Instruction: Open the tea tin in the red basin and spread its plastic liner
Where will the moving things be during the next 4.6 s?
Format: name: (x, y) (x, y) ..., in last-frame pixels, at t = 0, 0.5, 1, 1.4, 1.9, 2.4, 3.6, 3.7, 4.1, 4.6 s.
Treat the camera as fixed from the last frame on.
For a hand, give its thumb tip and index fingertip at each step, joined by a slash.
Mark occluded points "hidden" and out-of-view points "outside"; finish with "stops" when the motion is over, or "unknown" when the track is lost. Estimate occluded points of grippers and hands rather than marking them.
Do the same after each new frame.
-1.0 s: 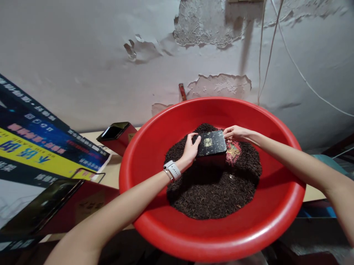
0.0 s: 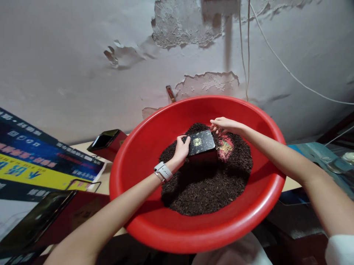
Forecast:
red tea tin with black lid: (202, 149) (203, 150) (199, 152) (196, 155) (197, 153) (297, 94) (327, 170) (327, 169) (323, 167) (326, 166)
left hand: (189, 138)/(187, 137) (194, 136)/(189, 137) (163, 122)/(166, 122) (172, 132)/(171, 128) (170, 131)/(169, 131) (175, 132)/(177, 130) (193, 141)/(196, 140) (195, 142)/(197, 141) (199, 144)/(201, 143) (203, 147)/(205, 146)
right hand: (210, 123)/(212, 130) (206, 134)/(210, 137) (175, 128)/(169, 117) (186, 149)/(185, 138) (210, 156)/(196, 138) (308, 121)/outside (333, 164)/outside (330, 164)/(352, 155) (326, 160)/(352, 152) (329, 161)/outside

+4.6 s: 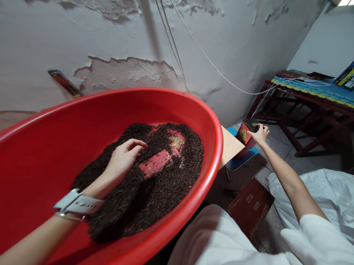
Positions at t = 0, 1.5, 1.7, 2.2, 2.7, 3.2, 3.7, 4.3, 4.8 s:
red tea tin with black lid: (247, 135) (246, 132) (245, 132) (244, 131) (243, 126) stops
left hand: (143, 149)/(146, 147) (154, 155)/(155, 156) (153, 155)/(154, 155) (156, 157)/(158, 158) (148, 143)/(152, 144) (116, 131)/(123, 141) (139, 145)/(143, 149) unknown
right hand: (248, 132)/(258, 126) (246, 130)/(254, 124) (244, 130)/(253, 123) (245, 130)/(250, 125) (148, 138)/(145, 133) (126, 127)/(122, 120) (135, 140)/(134, 144) (180, 169)/(177, 174) (179, 168)/(177, 171)

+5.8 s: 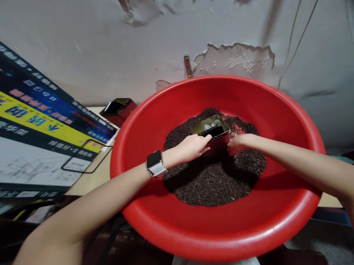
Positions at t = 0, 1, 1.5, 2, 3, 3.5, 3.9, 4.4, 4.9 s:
red tea tin with gold interior: (212, 136) (214, 142) (213, 143) (212, 144) (207, 142) stops
black tin lid with gold emblem: hidden (217, 106) outside hidden hidden hidden hidden hidden hidden
clear plastic liner: (212, 125) (217, 134) (217, 134) (215, 134) (208, 127) (208, 111) (210, 128) (208, 126) (209, 129)
left hand: (210, 148)/(206, 145) (209, 144)/(207, 140) (209, 146)/(206, 145) (207, 134)/(210, 134) (199, 130)/(190, 130) (185, 116)/(189, 110) unknown
right hand: (233, 155)/(233, 156) (223, 96)/(224, 97) outside (317, 179)/(309, 169) (224, 131)/(219, 115) (240, 106)/(231, 107) (230, 134)/(234, 132) (233, 131)/(222, 122) (225, 145)/(220, 119)

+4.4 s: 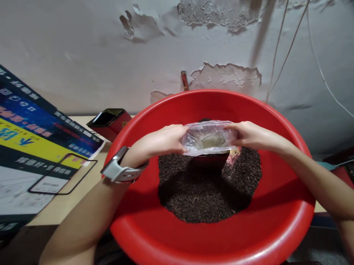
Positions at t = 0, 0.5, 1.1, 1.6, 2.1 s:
red tea tin with gold interior: (210, 157) (210, 157) (206, 153) (206, 155) (213, 147)
left hand: (189, 149)/(195, 136) (194, 155)/(198, 133) (195, 156)/(201, 136) (197, 161)/(203, 154) (207, 156)/(204, 137)
right hand: (233, 143)/(222, 134) (224, 155)/(218, 130) (225, 148)/(215, 142) (224, 155)/(224, 160) (224, 140)/(223, 145)

